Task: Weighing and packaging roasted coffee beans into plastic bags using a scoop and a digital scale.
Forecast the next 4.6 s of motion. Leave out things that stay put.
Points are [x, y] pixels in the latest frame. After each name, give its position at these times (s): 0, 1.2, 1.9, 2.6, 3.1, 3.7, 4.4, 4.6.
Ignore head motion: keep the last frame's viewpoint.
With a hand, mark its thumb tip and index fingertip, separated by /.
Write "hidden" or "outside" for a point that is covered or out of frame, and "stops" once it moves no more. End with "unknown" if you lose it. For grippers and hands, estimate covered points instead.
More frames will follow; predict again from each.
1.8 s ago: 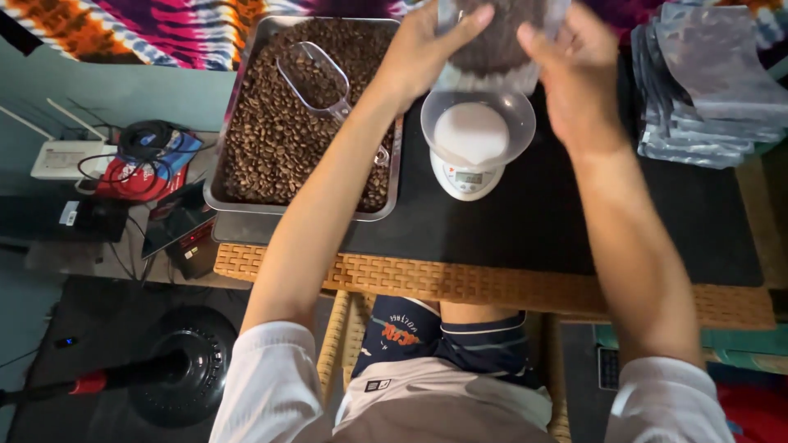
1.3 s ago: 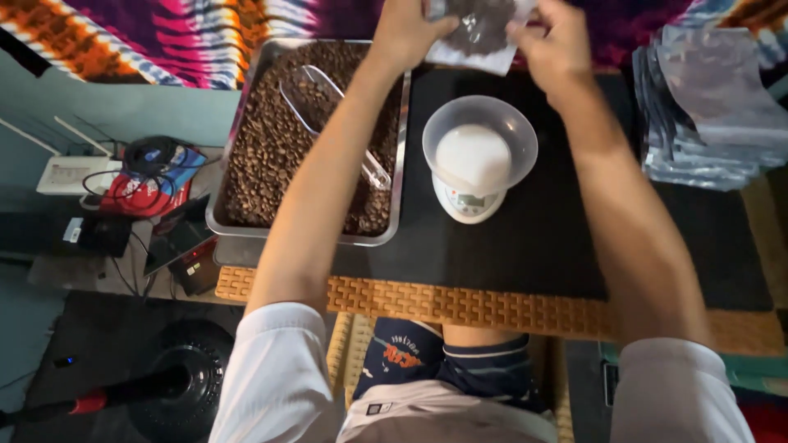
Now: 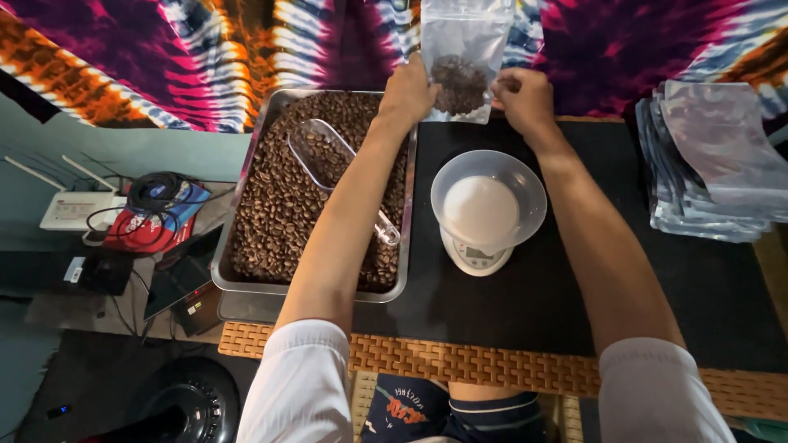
clear plastic bag of coffee beans: [463, 69] [450, 119] stops
clear plastic scoop: [330, 165] [330, 165] [326, 170] [341, 184] [351, 253] [349, 290] [352, 263] [352, 259]
left hand: [440, 85]/[420, 68] [405, 183]/[369, 199] [346, 214]/[345, 212] [297, 215]/[307, 198] [309, 190]/[320, 167] [318, 210]/[354, 191] [312, 213]/[358, 205] [312, 216]/[358, 208]
right hand: [491, 85]/[492, 78] [607, 219]/[622, 209] [375, 238]/[376, 212] [381, 213]/[379, 191] [410, 265]/[408, 250] [381, 294]/[387, 271] [384, 297]/[388, 278] [384, 300]/[386, 282]

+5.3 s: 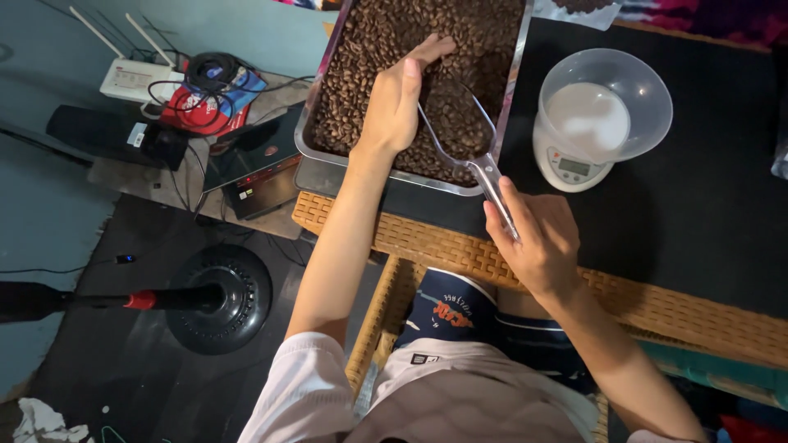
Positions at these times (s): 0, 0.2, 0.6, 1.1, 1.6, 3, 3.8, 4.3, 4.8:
clear plastic scoop: [463, 133] [467, 129] [476, 118] [495, 95] [576, 68] [731, 76] [714, 80] [704, 83] [705, 84]
left hand: [412, 63]/[454, 46] [414, 62]/[452, 42] [442, 78]/[467, 55] [450, 82]/[435, 12] [532, 70]/outside [599, 93]/[602, 78] [596, 96]/[608, 69] [597, 100]/[616, 75] [595, 101]/[611, 80]
right hand: [491, 201]/[505, 182] [496, 202]/[510, 184] [502, 191]/[518, 172] [545, 174]/[563, 152] [698, 111]/[689, 107] [734, 99]/[774, 62] [713, 96]/[756, 59] [700, 100]/[746, 61] [701, 101]/[745, 58]

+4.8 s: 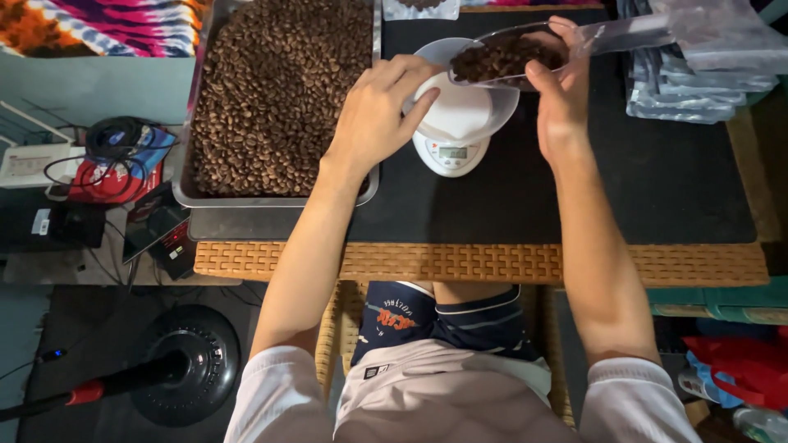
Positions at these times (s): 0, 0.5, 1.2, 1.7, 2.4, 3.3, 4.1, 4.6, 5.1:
clear plastic scoop: [529, 53] [536, 51] [540, 50] [538, 52] [542, 57] [544, 56] [551, 56] [561, 59] [567, 57]
left hand: [433, 91]/[441, 70] [424, 81]/[426, 58] stops
right hand: [529, 70]/[555, 23] [535, 64]/[561, 24] [551, 51]/[564, 27] [564, 48]/[566, 27] [572, 51]/[563, 30] [574, 47]/[569, 30] [591, 44]/[573, 34] [607, 41]/[585, 32] [612, 39]/[600, 26]

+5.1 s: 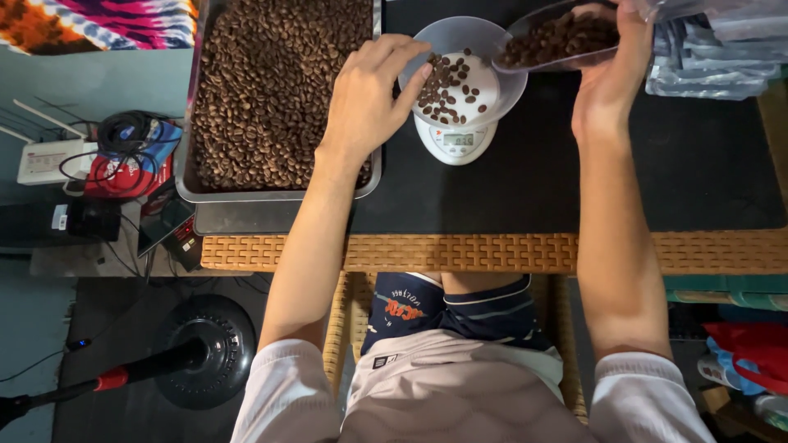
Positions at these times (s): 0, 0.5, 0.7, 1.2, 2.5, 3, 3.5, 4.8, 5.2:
clear plastic scoop: [579, 33] [583, 32] [586, 30] [586, 29] [583, 34] [584, 33] [583, 36] [599, 32] [595, 34]
right hand: [629, 10]/outside [634, 10]/outside [635, 10]/outside [635, 5]/outside [631, 12]/[617, 0] [631, 10]/outside [630, 11]/[610, 5] [654, 9]/[617, 20] [647, 7]/[626, 5]

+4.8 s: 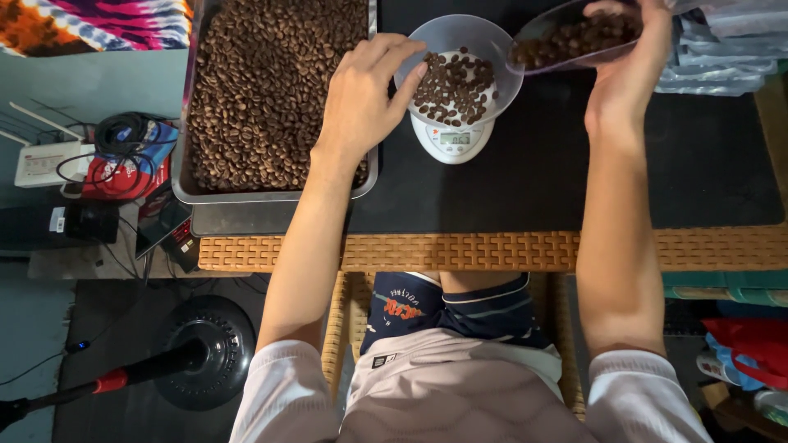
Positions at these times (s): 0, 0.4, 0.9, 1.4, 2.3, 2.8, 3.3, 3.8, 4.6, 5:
clear plastic scoop: [595, 30] [591, 31] [577, 26] [554, 23] [582, 31] [560, 38] [561, 29] [541, 33] [554, 29] [568, 23]
right hand: [650, 6]/[613, 18] [642, 4]/[622, 2] [639, 2]/outside [613, 12]/outside [658, 15]/[605, 2] [639, 7]/[580, 3] [638, 12]/outside [610, 20]/outside [625, 16]/outside [642, 14]/outside

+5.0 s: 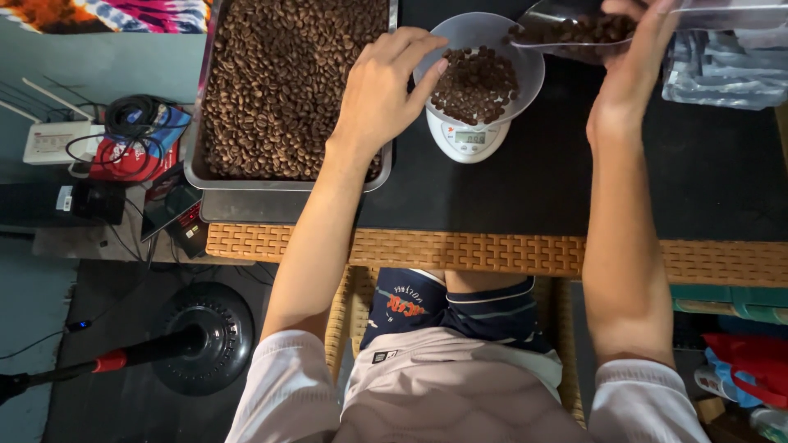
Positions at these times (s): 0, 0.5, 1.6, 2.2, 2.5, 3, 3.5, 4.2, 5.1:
clear plastic scoop: [593, 25] [582, 31] [601, 38] [582, 42] [585, 42] [584, 43] [582, 44] [589, 38] [591, 34]
left hand: [443, 63]/[444, 39] [443, 63]/[445, 38] [443, 63]/[444, 39] [443, 64]/[444, 39] [442, 64]/[444, 39] [444, 64]/[445, 40] [443, 65]/[446, 42] [444, 65]/[447, 41] [428, 53]/[427, 32]
right hand: [671, 19]/outside [665, 14]/outside [690, 21]/[632, 4] [667, 17]/[609, 2] [676, 18]/outside [669, 24]/[617, 2] [662, 17]/outside [681, 8]/[622, 2] [679, 8]/[619, 0]

